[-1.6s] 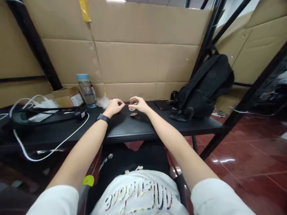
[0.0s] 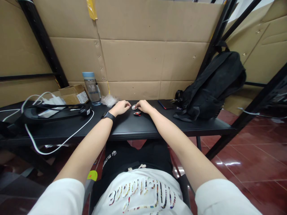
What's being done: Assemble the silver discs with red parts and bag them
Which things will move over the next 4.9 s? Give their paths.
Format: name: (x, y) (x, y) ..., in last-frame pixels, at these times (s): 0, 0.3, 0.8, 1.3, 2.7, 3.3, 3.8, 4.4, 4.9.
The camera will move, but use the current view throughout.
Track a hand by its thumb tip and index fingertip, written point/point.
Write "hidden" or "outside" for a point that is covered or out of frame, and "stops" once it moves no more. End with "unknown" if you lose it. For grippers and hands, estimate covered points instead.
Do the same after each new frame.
silver disc: (137, 113) (137, 113) (137, 113) (137, 113) (137, 113) (137, 113) (137, 113) (138, 113) (136, 102)
silver disc: (143, 106) (143, 106) (143, 106) (143, 106) (133, 102) (150, 107) (150, 108) hidden hidden
silver disc: (134, 107) (134, 104) (140, 101) (150, 103) hidden hidden hidden hidden hidden
left hand: (129, 107)/(131, 107) (132, 106)/(132, 106) (120, 100)/(119, 102) (120, 108)/(118, 109) (132, 104)/(132, 104) (116, 107)/(116, 108) (121, 106)/(123, 106) (137, 114)/(136, 115) (133, 103)/(133, 104)
right hand: (139, 108)/(135, 108) (134, 105)/(131, 106) (143, 100)/(141, 100) (150, 104)/(147, 104) (130, 106)/(132, 100) (149, 107)/(151, 104) (148, 110)/(150, 107) (144, 107)/(145, 104) (135, 105)/(137, 100)

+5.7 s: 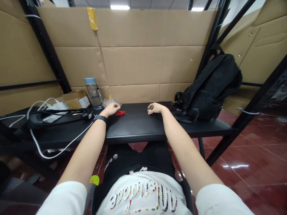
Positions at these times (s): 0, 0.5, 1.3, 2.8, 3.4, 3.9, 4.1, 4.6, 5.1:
silver disc: (149, 110) (149, 108) (147, 110) (154, 115) (152, 112) (146, 113) (148, 114) (148, 114) (150, 116)
silver disc: hidden hidden hidden (148, 113) (141, 108) (142, 105) (145, 107) hidden hidden
left hand: (121, 108)/(120, 109) (122, 107)/(120, 108) (122, 108)/(120, 109) (147, 123)/(148, 120) (143, 110)/(142, 105) (143, 106)/(143, 102) (145, 108)/(147, 105) (146, 111)/(148, 109) (146, 120)/(149, 113)
right hand: (149, 115)/(148, 110) (147, 112)/(148, 106) (147, 113)/(147, 109) (155, 122)/(153, 118) (151, 114)/(151, 109) (145, 112)/(146, 113) (148, 114)/(146, 106) (149, 114)/(146, 111) (150, 115)/(148, 112)

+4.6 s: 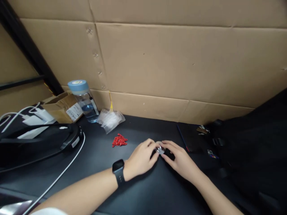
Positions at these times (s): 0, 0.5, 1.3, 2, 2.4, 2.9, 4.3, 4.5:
silver disc: (160, 150) (164, 154) (167, 138) hidden hidden hidden (164, 131) (163, 131)
left hand: (160, 155)/(164, 149) (156, 165)/(163, 154) (156, 162)/(162, 154) (155, 155)/(153, 140) (154, 155)/(152, 139) (155, 157)/(154, 141) (124, 144)/(124, 142) (124, 143)/(125, 142)
right hand: (164, 156)/(159, 148) (165, 154)/(161, 145) (167, 144)/(165, 135) (160, 145)/(161, 134) (159, 142)/(160, 132) (160, 143)/(160, 133) (164, 134)/(164, 128) (164, 134)/(164, 129)

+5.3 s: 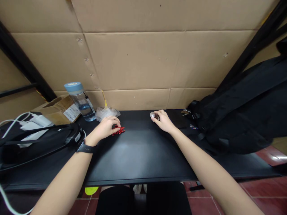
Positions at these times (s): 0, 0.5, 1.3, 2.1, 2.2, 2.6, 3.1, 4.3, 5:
silver disc: (153, 115) (149, 120) (139, 124) (138, 127) (140, 131) (143, 132) (146, 133) stops
silver disc: hidden hidden (156, 118) (156, 118) (156, 118) (155, 118) (155, 119) (139, 125) (140, 125)
small red pin: (119, 127) (140, 122) (136, 123) (142, 127) (142, 129) (146, 129) stops
left hand: (121, 128)/(120, 129) (138, 123)/(139, 122) (138, 124)/(139, 124) (133, 119)/(136, 117) (130, 117)/(133, 116) (122, 122)/(123, 123) (124, 133)/(123, 132) (139, 125)/(139, 125) (140, 125)/(140, 125)
right hand: (152, 118)/(153, 114) (145, 127)/(144, 119) (141, 131)/(141, 121) (143, 128)/(143, 130) (144, 128)/(145, 130) (146, 127)/(148, 130) (156, 121)/(155, 116) (141, 131)/(142, 122) (140, 132)/(142, 125)

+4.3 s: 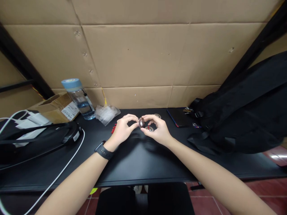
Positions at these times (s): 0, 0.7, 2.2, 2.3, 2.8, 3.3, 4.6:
silver disc: (151, 129) (151, 129) (151, 129) (151, 129) (147, 131) (145, 128) (143, 127)
silver disc: (141, 122) (141, 123) (140, 129) (140, 129) (140, 131) (140, 128) (141, 127)
small red pin: (138, 124) (140, 123) (143, 128) (143, 128) (141, 128) (138, 126) (139, 125)
left hand: (140, 123)/(140, 123) (141, 123)/(141, 124) (144, 131)/(143, 130) (144, 133)/(143, 131) (141, 130)/(141, 131) (138, 126)/(138, 128) (141, 125)/(140, 126)
right hand: (143, 130)/(144, 120) (142, 130)/(144, 123) (145, 126)/(145, 130) (145, 126)/(145, 129) (148, 129)/(149, 128) (147, 126)/(147, 128) (142, 126)/(141, 122)

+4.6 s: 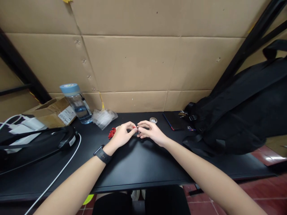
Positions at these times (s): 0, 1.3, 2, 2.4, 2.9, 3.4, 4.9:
silver disc: (139, 130) (147, 122) (150, 121) (149, 133) (145, 133) (143, 129) (140, 128)
silver disc: (138, 130) (145, 122) (148, 121) (147, 133) (143, 134) (141, 130) (139, 128)
small red pin: hidden (149, 122) (151, 121) (151, 132) (147, 132) hidden hidden
small red pin: (136, 129) (141, 123) hidden hidden hidden hidden hidden
small clear plastic bag: hidden (108, 111) (137, 130) (138, 128) stops
left hand: (137, 129)/(137, 129) (105, 116)/(107, 113) (138, 139)/(138, 139) (140, 146)/(146, 138) (140, 148)/(146, 140) (140, 148)/(146, 140) (136, 133)/(138, 128)
right hand: (139, 130)/(138, 126) (145, 127)/(145, 118) (149, 126)/(147, 119) (150, 138)/(149, 134) (148, 138)/(145, 135) (141, 130)/(143, 125) (144, 130)/(140, 126)

